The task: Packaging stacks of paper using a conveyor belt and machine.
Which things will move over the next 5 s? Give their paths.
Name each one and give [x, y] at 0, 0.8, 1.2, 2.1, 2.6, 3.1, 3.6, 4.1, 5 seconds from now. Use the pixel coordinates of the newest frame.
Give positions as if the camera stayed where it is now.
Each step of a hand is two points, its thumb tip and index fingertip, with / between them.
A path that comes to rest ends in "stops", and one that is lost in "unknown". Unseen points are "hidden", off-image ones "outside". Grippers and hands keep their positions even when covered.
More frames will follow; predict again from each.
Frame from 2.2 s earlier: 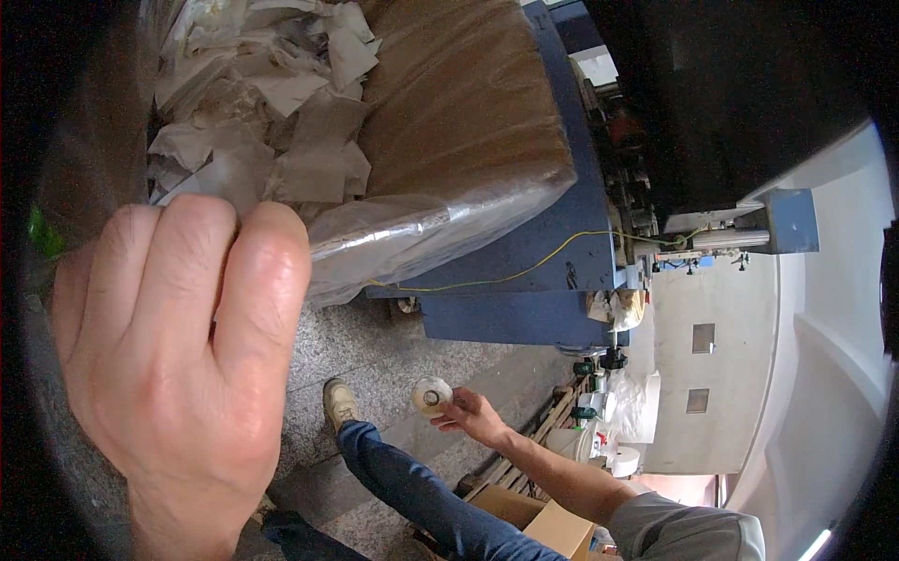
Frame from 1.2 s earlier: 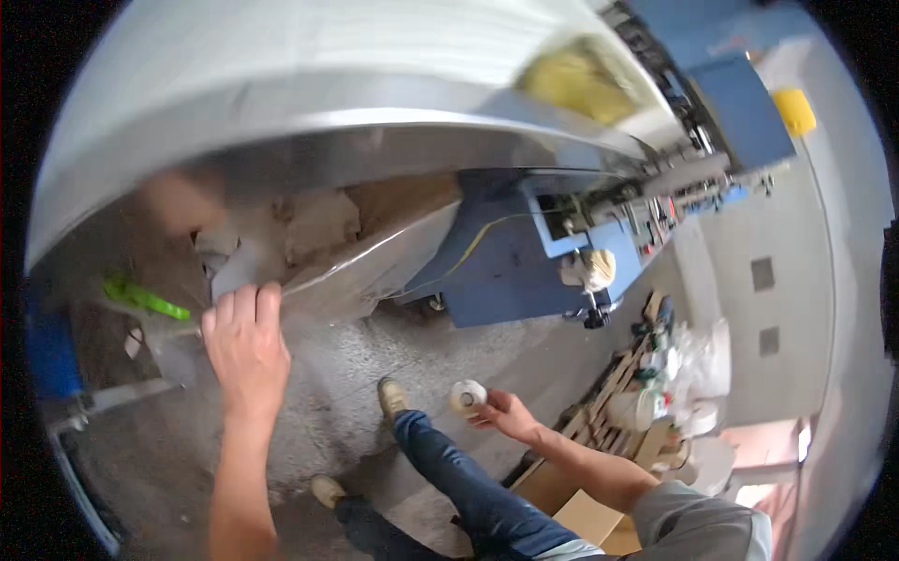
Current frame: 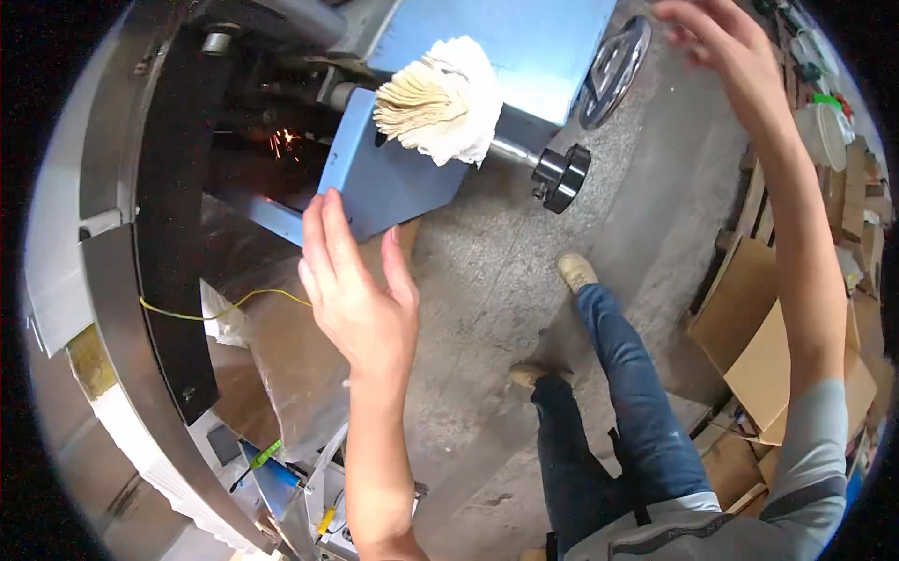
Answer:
small tape roll: [665, 30] outside stops
white paper stack: hidden [241, 509] [241, 509] [250, 527] [251, 539] outside outside outside outside
white paper stack: hidden [230, 488] [230, 488] [248, 507] [234, 525] stops
white paper stack: hidden [217, 473] [217, 473] [239, 491] [223, 515] stops
white paper stack: hidden [200, 459] [200, 459] [209, 493] [209, 502] stops
white paper stack: hidden [178, 447] [178, 447] [181, 484] [190, 495] stops
white paper stack: hidden [152, 440] [152, 440] [177, 377] [164, 493] [166, 462] stops
left hand: [389, 230]/[337, 187] [559, 478]/[561, 460] outside/[385, 546] [250, 536]/[260, 525] [259, 544]/[263, 531] outside outside outside/[392, 560] outside/[332, 558]
right hand: [686, 2]/outside [594, 453]/[600, 433] [460, 557]/[451, 551] [146, 393]/[163, 381] [156, 538]/[143, 515] outside outside [291, 552]/[289, 538] [294, 560]/[297, 559]

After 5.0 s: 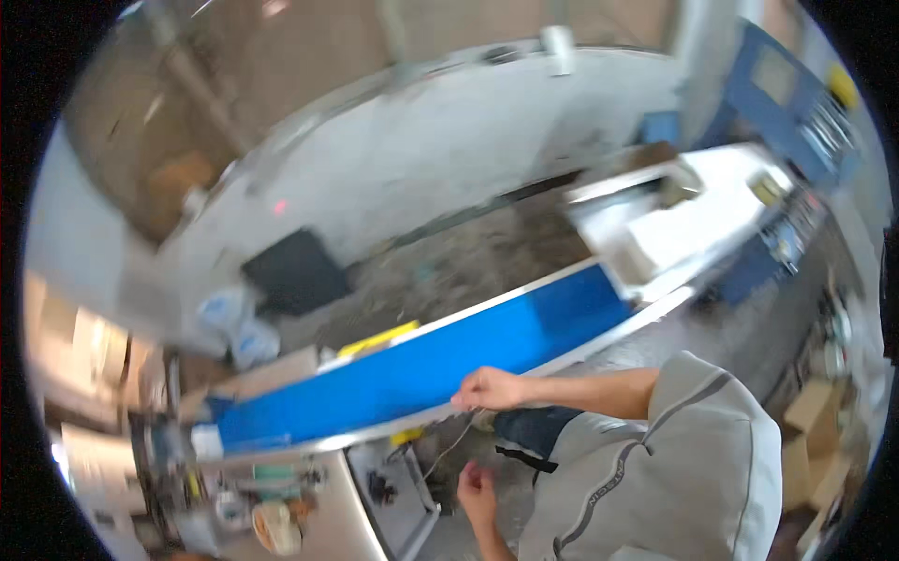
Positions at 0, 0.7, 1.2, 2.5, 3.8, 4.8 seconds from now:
left hand: [487, 471]/[480, 463] [604, 335]/[590, 337] [678, 388]/[669, 382] [732, 332]/[732, 335] [792, 321]/[789, 324] [786, 347]/[783, 351]
right hand: [462, 405]/[465, 409] [764, 254]/[758, 256] [754, 302]/[750, 302] [812, 322]/[810, 325] [807, 237]/[807, 238] [809, 248]/[807, 241]

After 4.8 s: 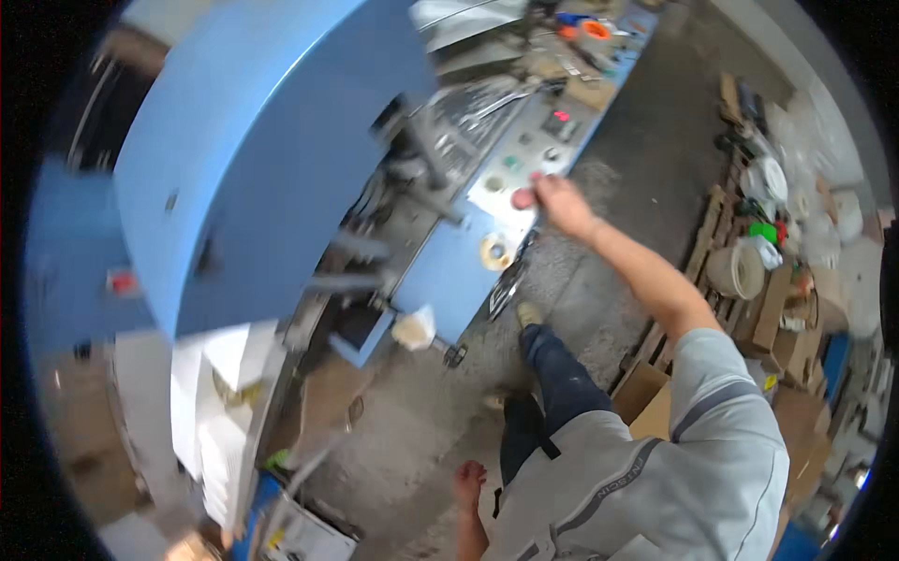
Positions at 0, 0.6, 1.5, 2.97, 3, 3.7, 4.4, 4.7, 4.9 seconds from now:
white paper stack: [220, 505] [220, 505] [220, 505] outside outside outside stops
left hand: [478, 460]/[481, 459] [455, 499]/[458, 496] [226, 541]/[231, 537] outside/[258, 558] outside/[259, 559] outside outside outside outside
right hand: [557, 196]/[545, 179] [528, 393]/[529, 391] [223, 416]/[233, 399] outside/[242, 541] outside/[245, 543] outside/[228, 551] outside/[236, 554] [238, 557]/[236, 550] [235, 553]/[234, 553]

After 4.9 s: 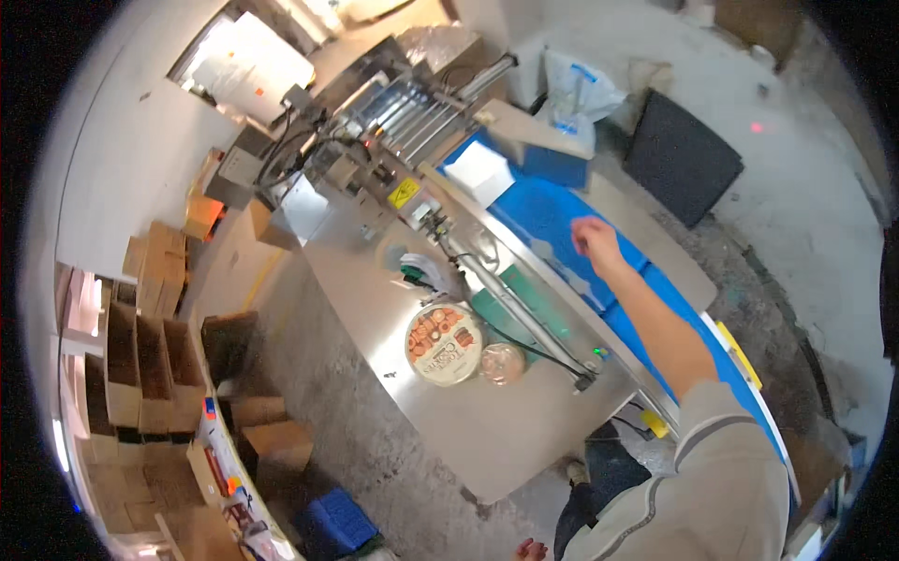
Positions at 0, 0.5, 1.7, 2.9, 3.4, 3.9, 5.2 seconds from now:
white paper stack: [806, 521] [806, 521] [802, 512] [706, 487] [539, 196] [518, 208] [518, 208]
left hand: [535, 544]/[537, 539] [621, 518]/[623, 511] [801, 517]/[796, 509] [624, 525]/[618, 504] [565, 535]/[556, 533] [568, 536]/[561, 532] [802, 516]/[790, 503]
right hand: [577, 232]/[573, 227] [742, 506]/[738, 507] unknown

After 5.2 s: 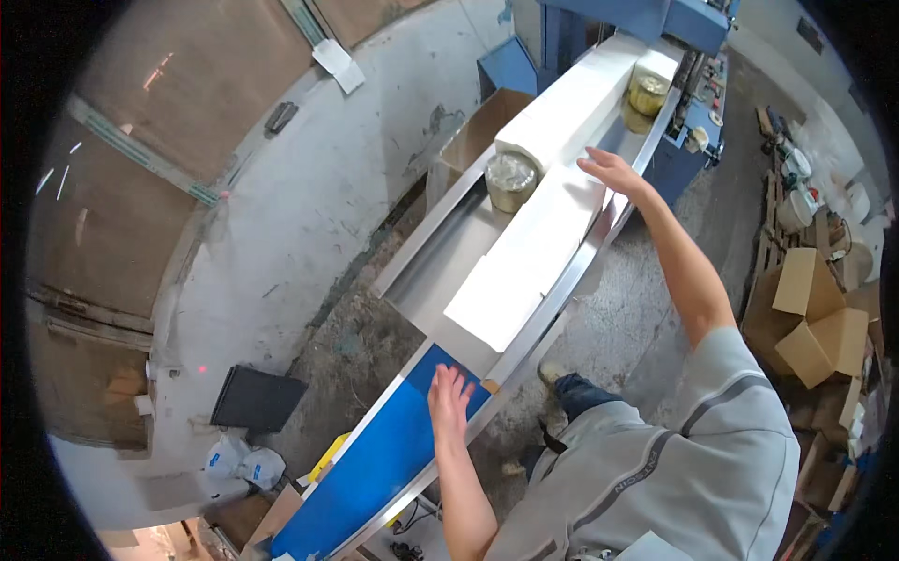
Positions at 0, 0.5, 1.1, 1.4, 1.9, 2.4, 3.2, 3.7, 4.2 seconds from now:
white paper stack: [493, 304] [442, 368] outside outside [291, 560] [298, 559] stops
white paper stack: [534, 250] [486, 308] [483, 317] [483, 317] [483, 317] [483, 317] [483, 317] [456, 340] [399, 509]
white paper stack: [569, 201] [518, 251] [522, 257] [522, 257] [522, 257] [522, 257] [522, 257] [496, 286] [482, 303]
left hand: [437, 372]/[443, 368] [440, 389]/[442, 378] outside/[390, 547] outside outside outside [414, 460]/[428, 445] [451, 367]/[456, 356] [411, 525]/[392, 491]
right hand: [578, 166]/[585, 160] [527, 237]/[523, 215] [395, 559]/[363, 524] [330, 560]/[320, 541] [292, 558]/[292, 544] [301, 536]/[302, 532] [500, 305]/[498, 290] [513, 276]/[509, 254] [395, 436]/[389, 443]

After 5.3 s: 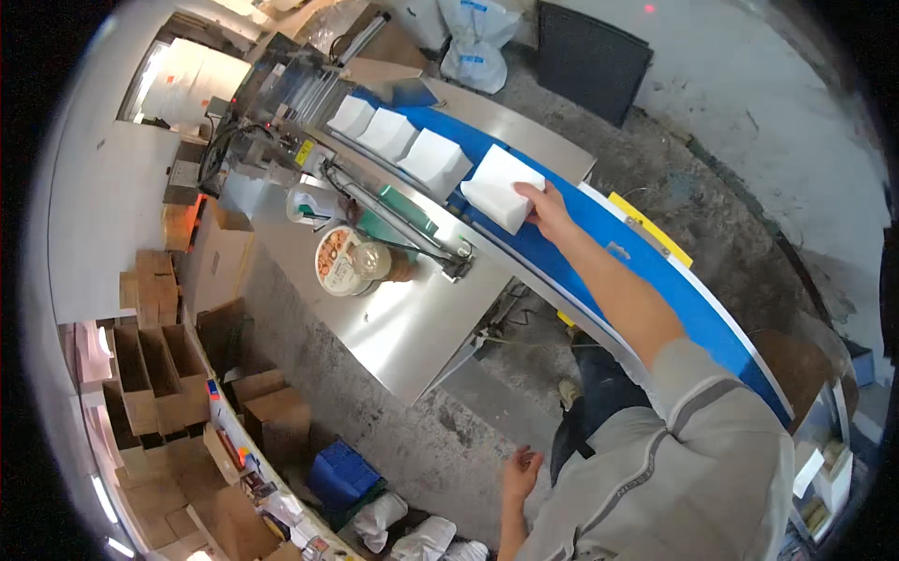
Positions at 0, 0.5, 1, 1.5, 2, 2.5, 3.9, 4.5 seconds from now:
white paper stack: [503, 188] [485, 196] [494, 194] stops
white paper stack: [806, 468] [806, 468] [806, 468] [806, 468] [788, 444] [701, 463] [551, 237] [551, 237]
left hand: [538, 455]/[529, 447] [531, 455]/[521, 444] [588, 450]/[585, 444] [771, 440]/[762, 417] [777, 443]/[771, 426] [687, 478]/[695, 443] [538, 471]/[529, 460] [637, 439]/[637, 435]
right hand: [517, 188]/[525, 180] [509, 197]/[530, 190] [699, 391]/[699, 375] [815, 485]/[818, 473] [790, 462]/[799, 440] [734, 489]/[749, 427] [606, 245]/[612, 239] [781, 473]/[784, 459]

